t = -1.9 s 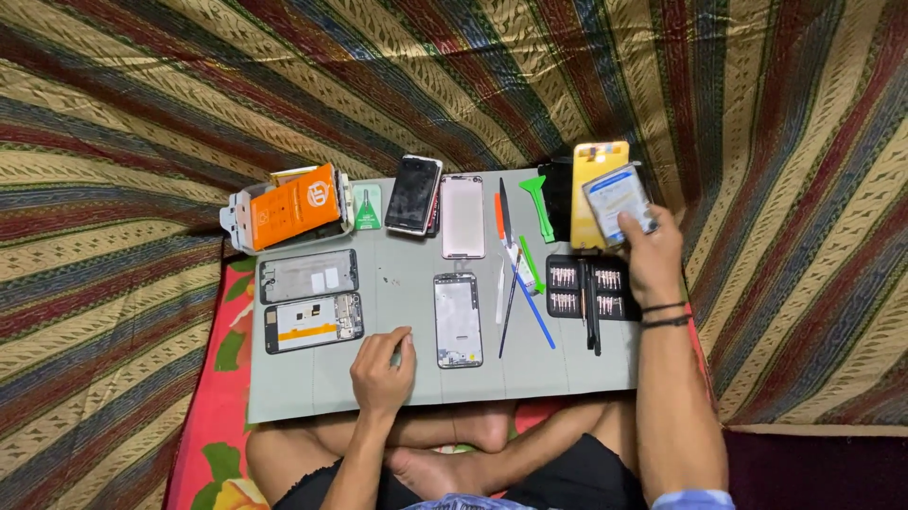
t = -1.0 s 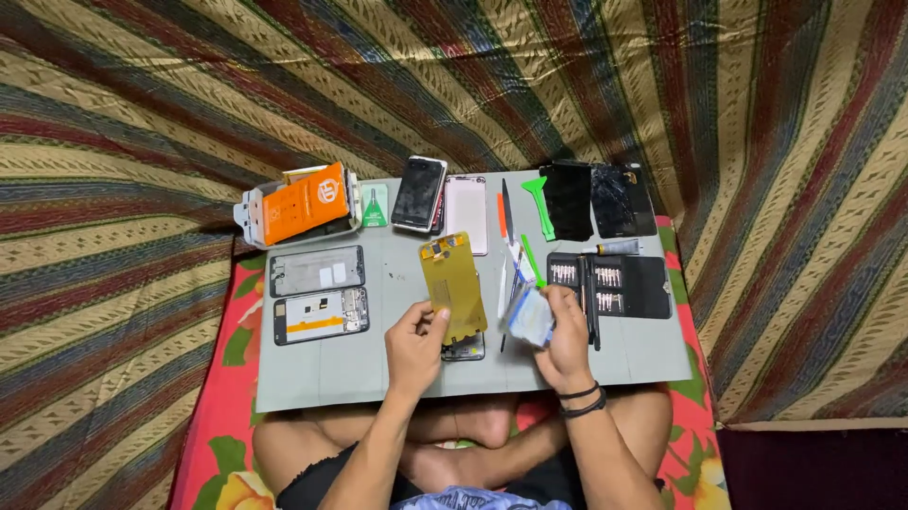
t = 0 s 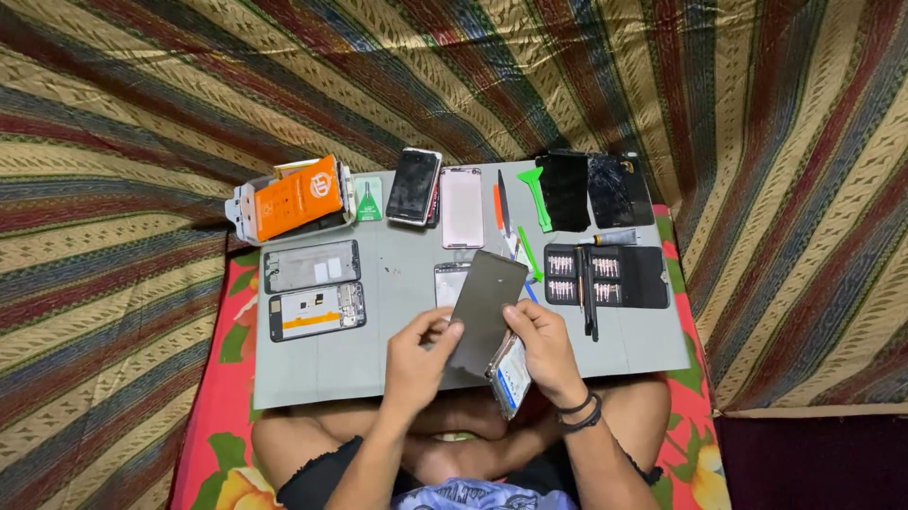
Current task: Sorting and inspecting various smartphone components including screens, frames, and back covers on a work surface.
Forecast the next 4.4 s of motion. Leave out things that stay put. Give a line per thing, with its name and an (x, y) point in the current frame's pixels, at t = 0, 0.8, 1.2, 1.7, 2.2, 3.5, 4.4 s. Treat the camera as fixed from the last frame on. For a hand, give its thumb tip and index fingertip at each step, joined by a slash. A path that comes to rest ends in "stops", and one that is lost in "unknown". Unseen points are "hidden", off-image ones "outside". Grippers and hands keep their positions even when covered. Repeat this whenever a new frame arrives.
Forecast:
white and blue phone battery: (509, 375) (515, 384) (520, 382) (511, 371) (544, 385) (654, 238) (636, 164)
yellow-backed display panel: (484, 312) (482, 317) (485, 316) (481, 314) (469, 302) (627, 142) (627, 142)
left hand: (462, 329)/(456, 314) (465, 332)/(467, 327) (461, 338)/(468, 328) (450, 323)/(460, 318) (453, 315)/(458, 319) (428, 310)/(427, 303) (425, 313)/(423, 301)
right hand: (509, 306)/(509, 333) (507, 316)/(508, 339) (512, 322)/(507, 337) (514, 312)/(503, 297) (513, 324)/(508, 340) (653, 199)/(646, 221) (651, 178)/(661, 181)

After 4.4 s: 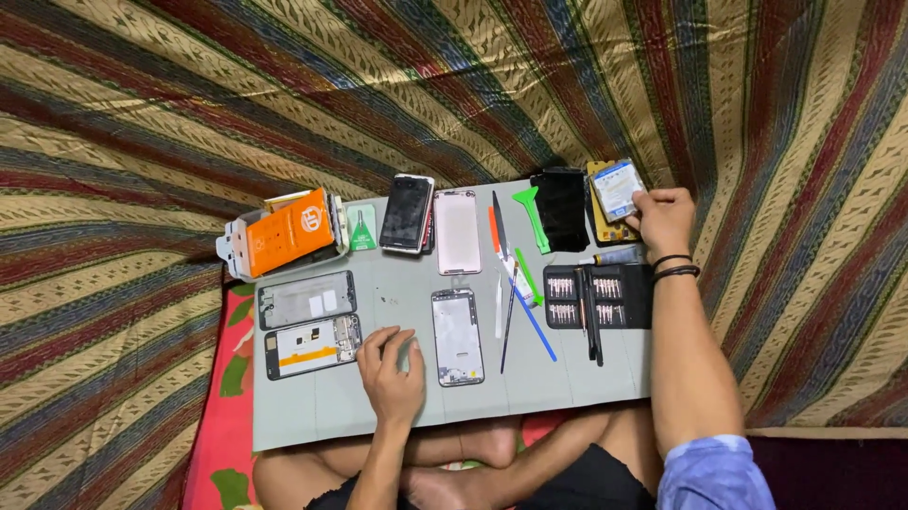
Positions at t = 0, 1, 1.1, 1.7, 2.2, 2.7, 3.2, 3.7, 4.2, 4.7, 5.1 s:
dark phone screen with grey bezel: (562, 210) (560, 198) (559, 198) (585, 209) (573, 228) (569, 237) (592, 253) (589, 259) (586, 259) (575, 254) (575, 253)
right hand: (640, 194)/(651, 197) (545, 217)/(586, 199) (545, 218)/(588, 195) (592, 220)/(594, 210) (584, 238)/(589, 228) (588, 241)/(586, 229) (630, 244)/(571, 216) (635, 252)/(570, 233) (630, 251)/(565, 236) (616, 240)/(552, 231) (612, 240)/(550, 228)

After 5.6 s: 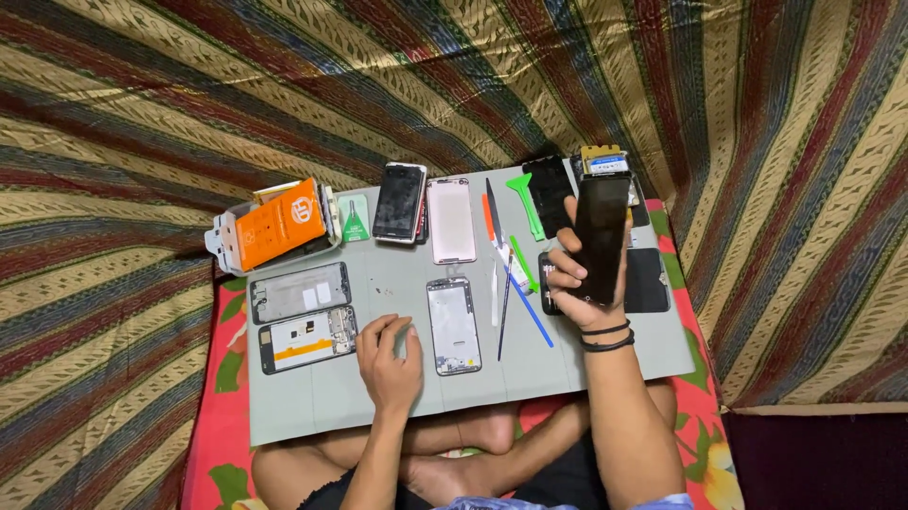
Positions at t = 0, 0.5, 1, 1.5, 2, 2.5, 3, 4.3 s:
dark phone screen with grey bezel: (600, 238) (548, 244) (552, 243) (555, 241) (620, 198) (560, 189) (552, 187) (561, 186)
right hand: (629, 221)/(569, 203) (553, 231)/(560, 218) (557, 232)/(563, 216) (561, 232)/(567, 215) (629, 197)/(647, 183) (562, 184)/(588, 170) (542, 200)/(581, 177) (570, 190)/(587, 184)

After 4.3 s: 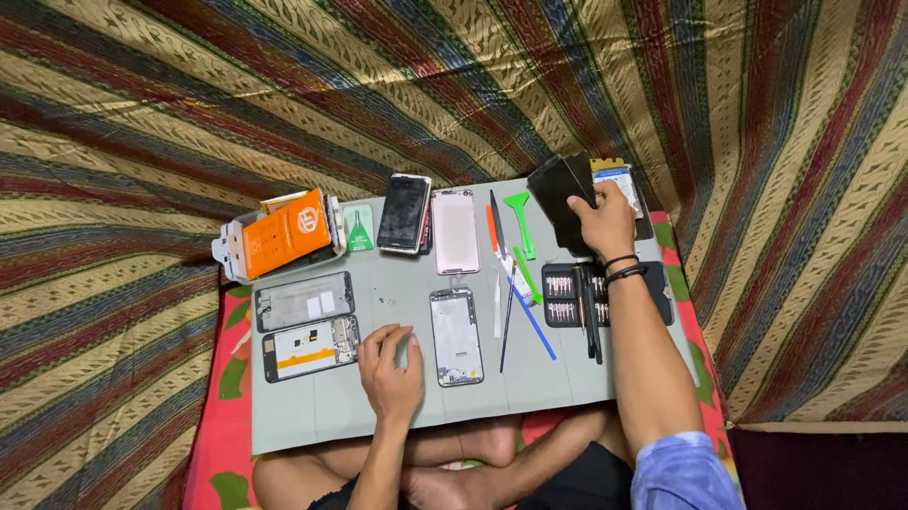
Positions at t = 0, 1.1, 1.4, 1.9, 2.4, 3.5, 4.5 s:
white and blue phone battery: (619, 181) (619, 181) (619, 181) (619, 181) (619, 181) (565, 198) (543, 201)
yellow-backed display panel: (607, 163) (607, 163) (607, 163) (607, 163) (607, 163) (607, 163) (576, 197)
dark phone screen with grey bezel: (566, 198) (573, 183) (575, 178) (558, 190) (554, 201) (540, 178) (540, 178)
black phone screen panel: (548, 193) (582, 192) (576, 185) (556, 194) hidden hidden hidden
right hand: (575, 203)/(592, 197) (596, 201)/(588, 203) (590, 186)/(601, 178) (569, 197)/(580, 183) (565, 203)/(587, 196) (553, 210)/(583, 198) (590, 205)/(600, 194)

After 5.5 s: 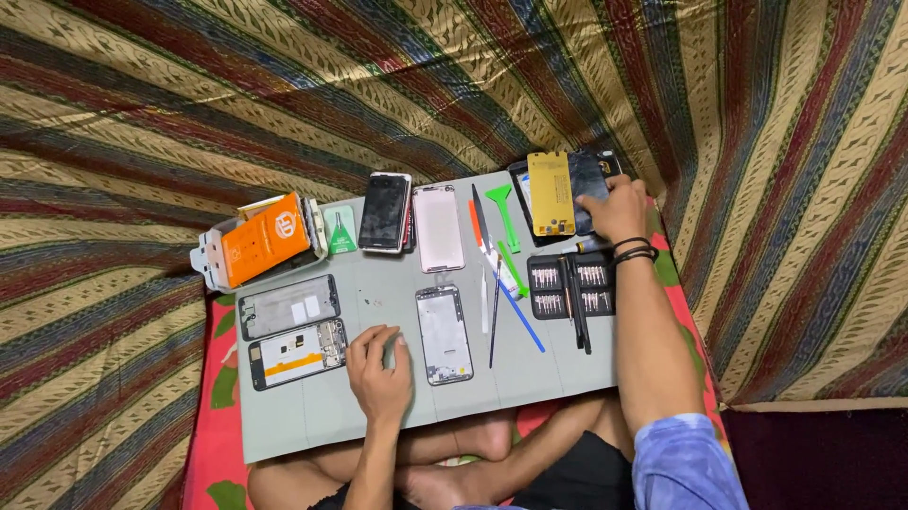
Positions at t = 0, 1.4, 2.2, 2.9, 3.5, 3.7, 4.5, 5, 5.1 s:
cracked black phone screen: (587, 184) (578, 203) (448, 330) (437, 337) stops
left hand: (400, 342)/(398, 330) (399, 341)/(397, 330) (412, 342)/(409, 333) (422, 344)/(415, 336) (422, 347)/(416, 337) (421, 346)/(417, 338) (424, 345)/(418, 335) stops
right hand: (582, 199)/(610, 187) (590, 219)/(596, 203) (467, 338)/(471, 322) (456, 347)/(465, 327) (456, 351)/(463, 325) (455, 350)/(462, 326) (453, 375)/(463, 325) stops

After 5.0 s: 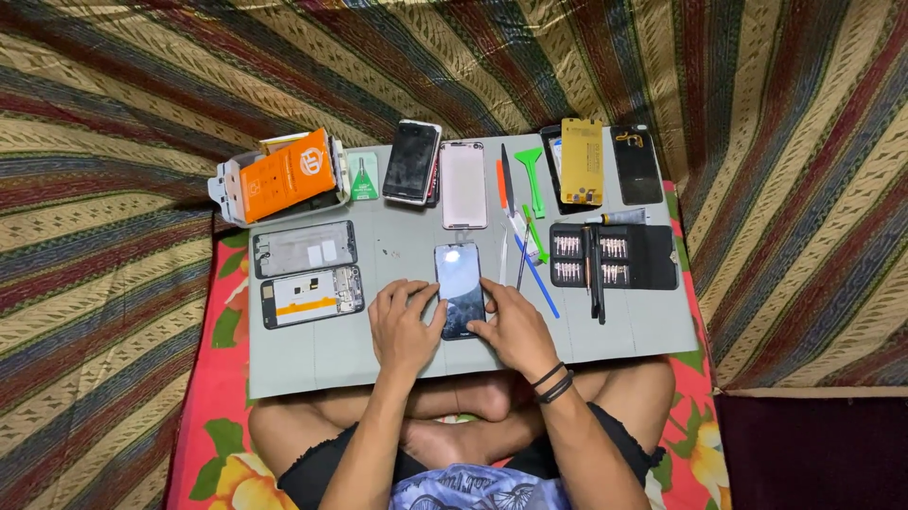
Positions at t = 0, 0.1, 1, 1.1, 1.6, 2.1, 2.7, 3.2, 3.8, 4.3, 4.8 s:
cracked black phone screen: (460, 290) (459, 291) (461, 290) (460, 289) (460, 291) (459, 288) (459, 286) (489, 262) (544, 269) stops
left hand: (445, 300)/(438, 288) (449, 301)/(438, 289) (465, 316)/(446, 279) (477, 336)/(450, 278) (475, 340)/(453, 281) (475, 339)/(451, 276) (476, 337)/(450, 274) (478, 335)/(439, 270) (471, 327)/(442, 276) (469, 323)/(446, 280) (466, 319)/(448, 285)
right hand: (472, 329)/(486, 282) (472, 328)/(486, 282) (477, 287)/(484, 252) (472, 272)/(478, 242) (472, 262)/(479, 243) (468, 265)/(474, 244) (474, 282)/(473, 273) (513, 256)/(509, 254) (541, 261)/(512, 251) (534, 273)/(507, 252) (545, 256)/(509, 252)

